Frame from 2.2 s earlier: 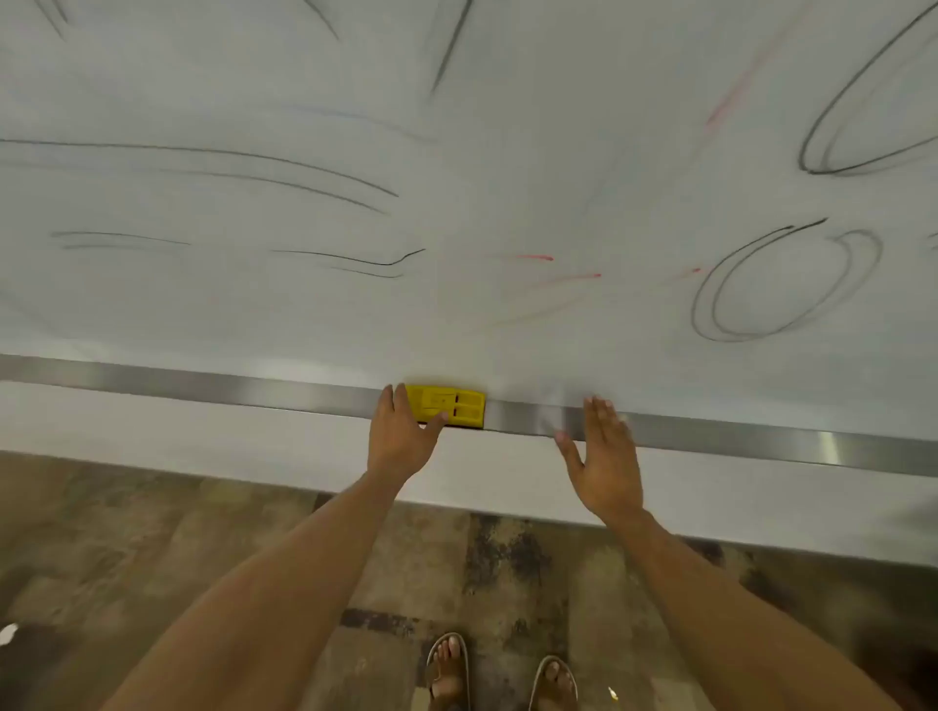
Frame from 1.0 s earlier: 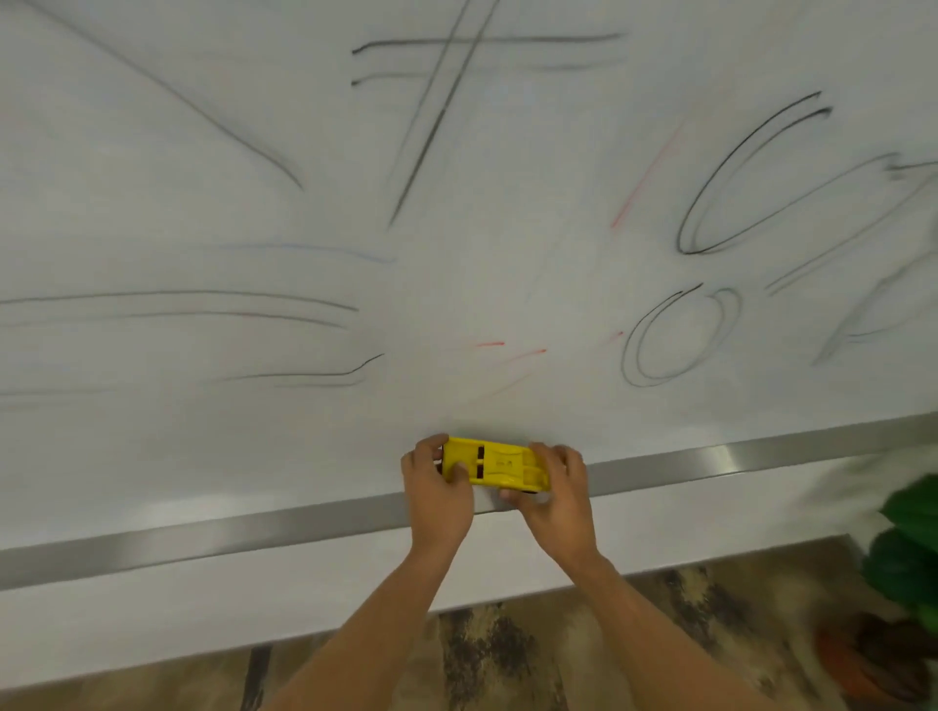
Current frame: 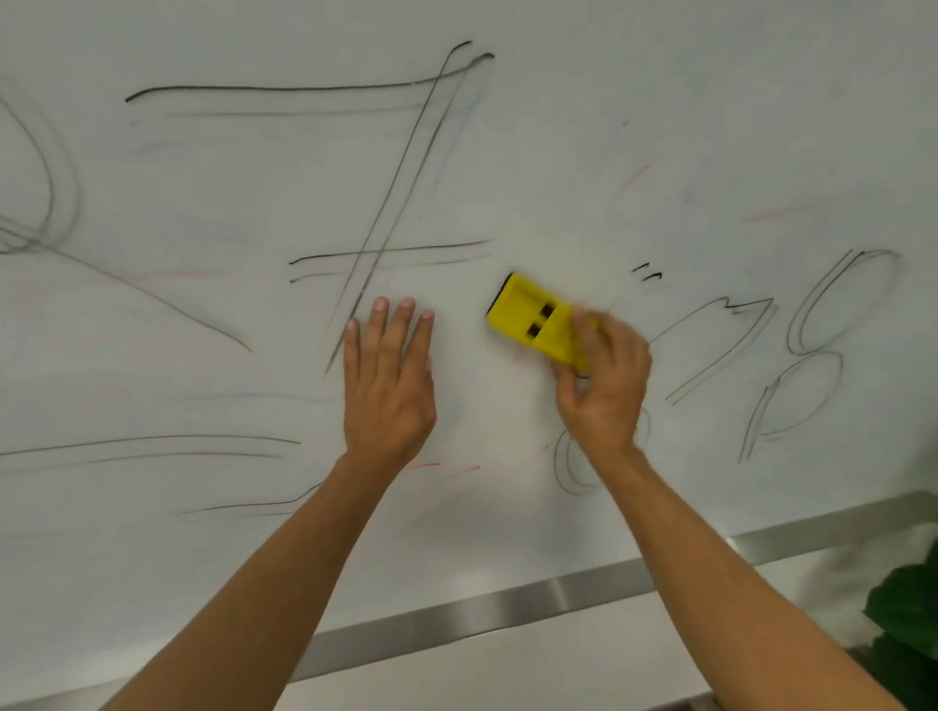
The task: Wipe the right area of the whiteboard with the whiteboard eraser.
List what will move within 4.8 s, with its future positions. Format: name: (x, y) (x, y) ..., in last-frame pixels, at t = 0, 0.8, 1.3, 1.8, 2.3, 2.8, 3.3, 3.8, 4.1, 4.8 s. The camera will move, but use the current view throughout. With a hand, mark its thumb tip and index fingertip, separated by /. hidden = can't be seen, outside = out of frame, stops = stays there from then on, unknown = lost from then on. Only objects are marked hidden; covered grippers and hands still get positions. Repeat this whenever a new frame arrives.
yellow whiteboard eraser: (541, 323) (543, 346) (727, 287) (666, 348) (634, 379) (790, 335) (803, 331) (673, 384) (809, 346) (713, 327)
left hand: (418, 353)/(417, 310) (461, 325)/(460, 280) (516, 269)/(519, 222) (530, 268)/(530, 216) (531, 268)/(532, 217) (572, 287)/(573, 236) stops
right hand: (559, 353)/(582, 304) (565, 372)/(582, 324) (690, 312)/(757, 299) (653, 375)/(700, 347) (626, 403)/(671, 371) (746, 346)/(800, 349) (760, 343)/(818, 342) (663, 410)/(711, 377) (771, 355)/(819, 364) (684, 349)/(742, 332)

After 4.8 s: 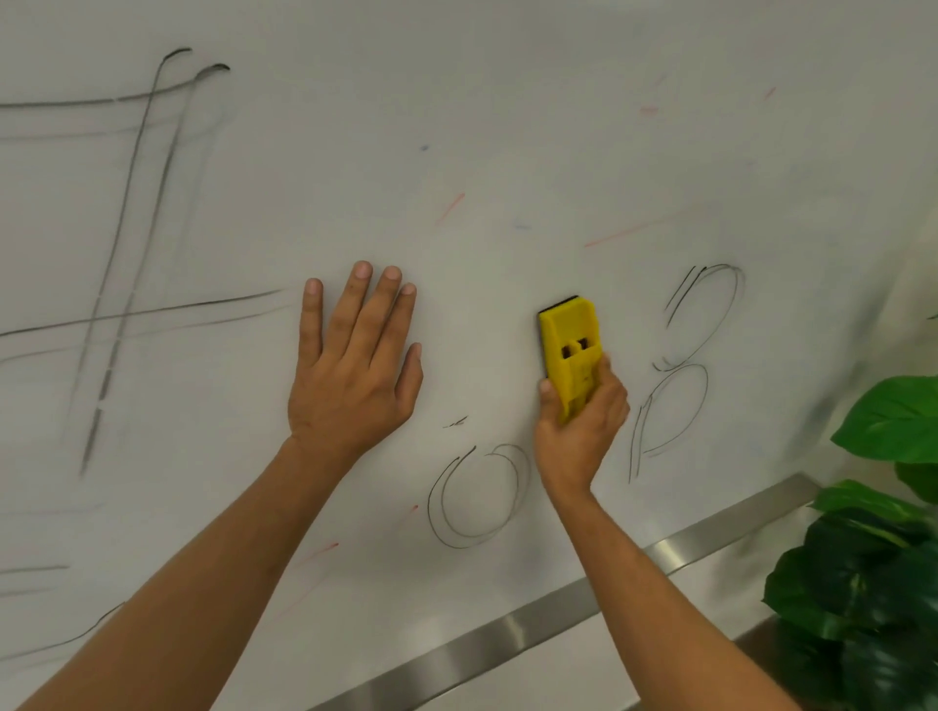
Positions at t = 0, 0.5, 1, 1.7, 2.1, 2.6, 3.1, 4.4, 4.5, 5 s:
yellow whiteboard eraser: (572, 356) (487, 454) (463, 518) (473, 510) (562, 486) (440, 537) (493, 498) (546, 520) (507, 531) (572, 484)
left hand: (405, 334)/(393, 278) (405, 335)/(394, 279) (405, 334)/(393, 280) (409, 341)/(400, 287) (407, 340)/(399, 288) (407, 341)/(400, 291) (408, 342)/(402, 291) stops
right hand: (548, 381)/(602, 358) (521, 460)/(515, 420) (494, 520)/(481, 488) (451, 542)/(491, 511) (532, 492)/(571, 493) (426, 571)/(460, 537) (473, 521)/(516, 497) (516, 538)/(554, 522) (480, 555)/(517, 531) (542, 498)/(594, 481)

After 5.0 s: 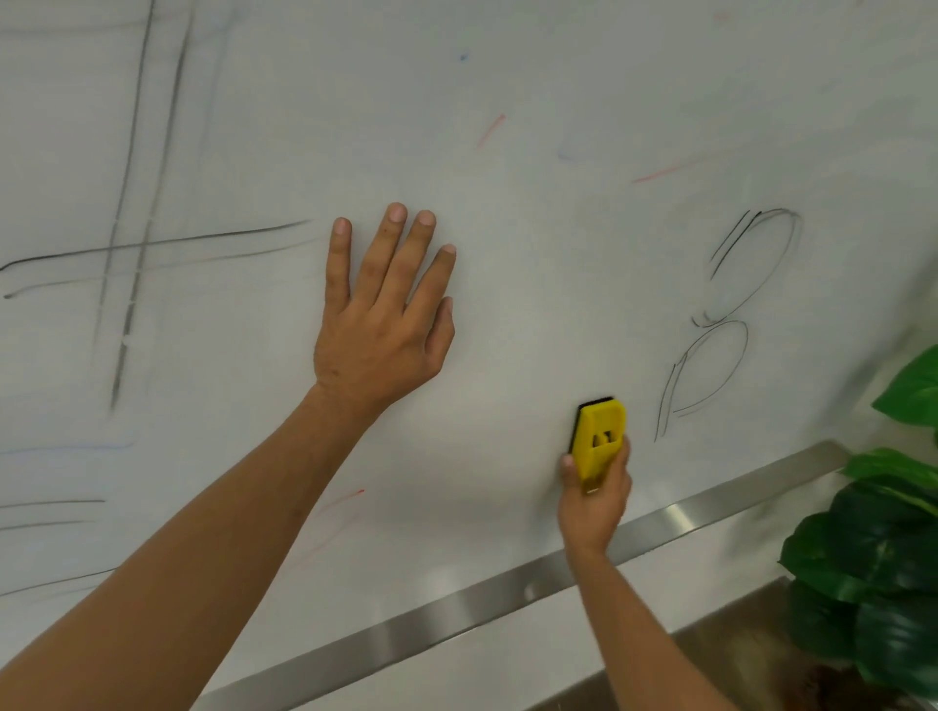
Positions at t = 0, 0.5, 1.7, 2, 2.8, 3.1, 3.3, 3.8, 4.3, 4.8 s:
yellow whiteboard eraser: (598, 441) (499, 443) (682, 441) (650, 398) (666, 376) (732, 359) (752, 350) (756, 344) (649, 420) (711, 413)
left hand: (437, 286)/(433, 237) (439, 286)/(434, 240) (559, 313)/(567, 264) stops
right hand: (567, 454)/(621, 438) (504, 466)/(532, 413) (675, 427)/(684, 449) (625, 402)/(678, 403) (642, 381)/(698, 381) (702, 371)/(765, 367) (720, 361)/(776, 360) (726, 358)/(784, 350) (634, 434)/(669, 410) (686, 415)/(724, 415)

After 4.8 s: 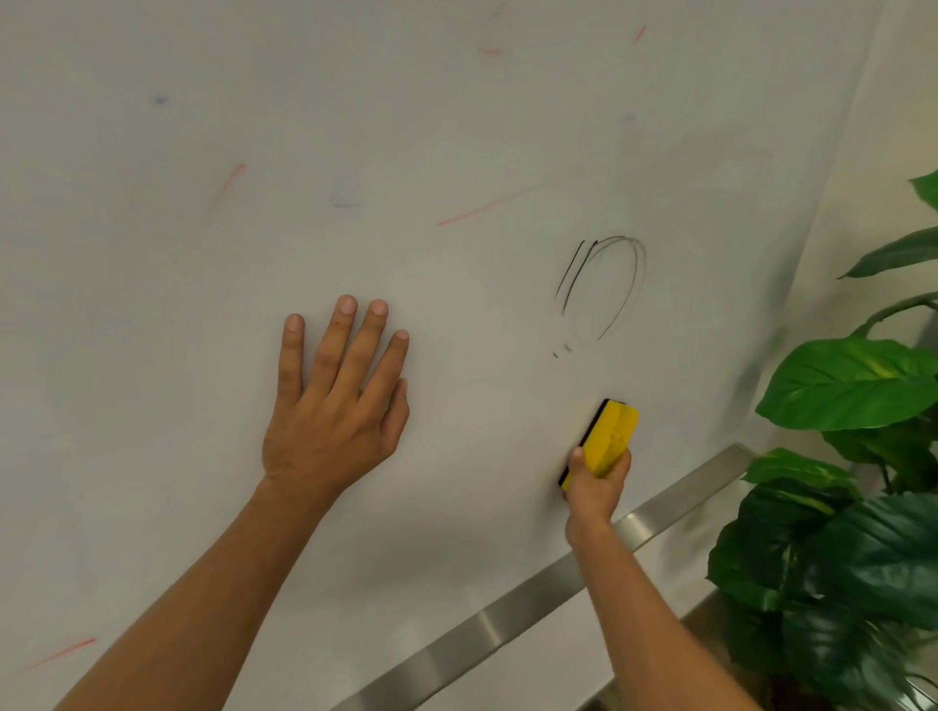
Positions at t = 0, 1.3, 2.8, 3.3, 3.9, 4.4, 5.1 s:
yellow whiteboard eraser: (602, 443) (540, 358) (633, 249) (639, 293) (602, 291) (559, 267) (461, 213)
left hand: (392, 374)/(388, 323) (392, 374)/(388, 325) (394, 377)/(389, 327) (396, 375)/(393, 328) (394, 374)/(392, 327) (325, 318)/(303, 255) (330, 305)/(300, 235)
right hand: (577, 448)/(617, 442) (526, 383)/(582, 342) (606, 275)/(670, 252) (611, 315)/(671, 302) (570, 313)/(635, 293) (524, 294)/(598, 263) (442, 248)/(509, 191)

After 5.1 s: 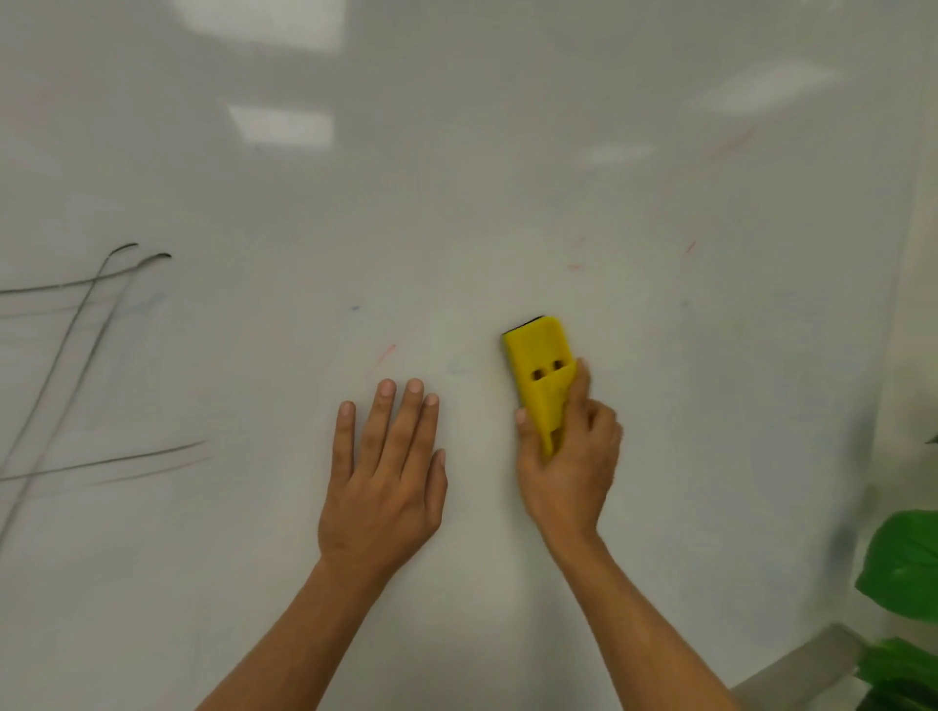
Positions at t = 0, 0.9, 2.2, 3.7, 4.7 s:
yellow whiteboard eraser: (544, 378) (584, 313) (400, 320) (605, 366) (684, 239)
left hand: (431, 447)/(420, 393) (292, 380)/(248, 322) (267, 395)/(261, 330) (507, 347)/(497, 294) (507, 350)/(496, 295)
right hand: (527, 406)/(584, 363) (552, 341)/(625, 309) (407, 370)/(443, 291) (604, 395)/(640, 344) (650, 264)/(716, 229)

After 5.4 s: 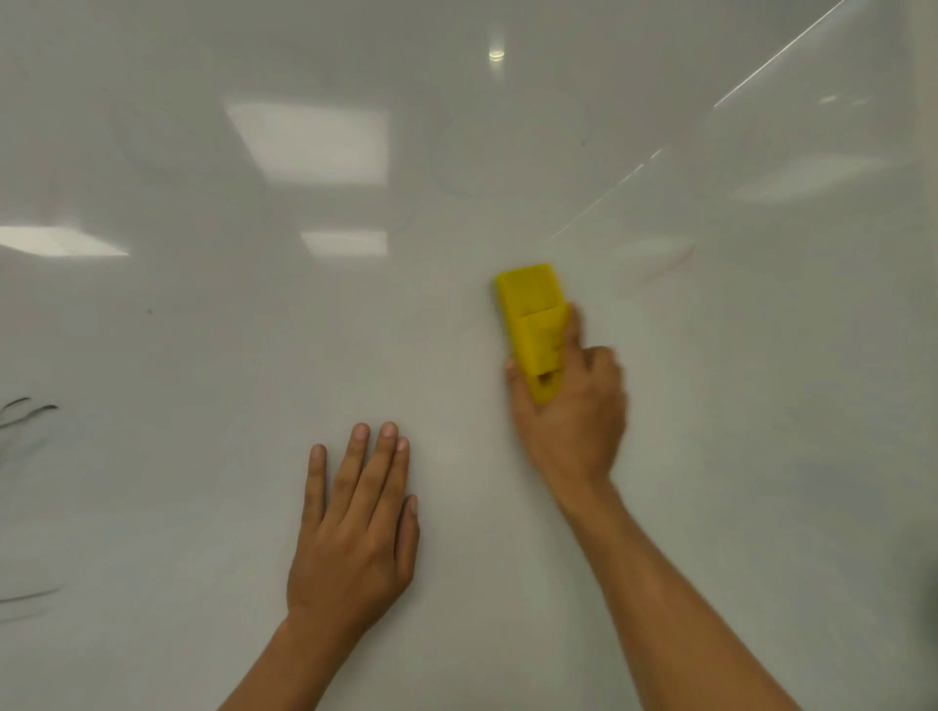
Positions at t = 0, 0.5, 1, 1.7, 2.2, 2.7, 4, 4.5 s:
yellow whiteboard eraser: (536, 328) (660, 286) (627, 278) (615, 193) (463, 98) (635, 110) (363, 271) (228, 279)
left hand: (404, 495)/(391, 437) (408, 446)/(393, 391) (420, 340)/(398, 282) (425, 343)/(403, 283) (425, 343)/(405, 285) (425, 344)/(406, 286) (232, 317)/(203, 256) (232, 344)/(237, 256)
right hand: (515, 360)/(575, 308) (637, 312)/(706, 273) (606, 310)/(665, 258) (594, 219)/(657, 175) (451, 134)/(504, 75) (614, 137)/(676, 103) (371, 303)/(397, 233) (245, 315)/(257, 238)

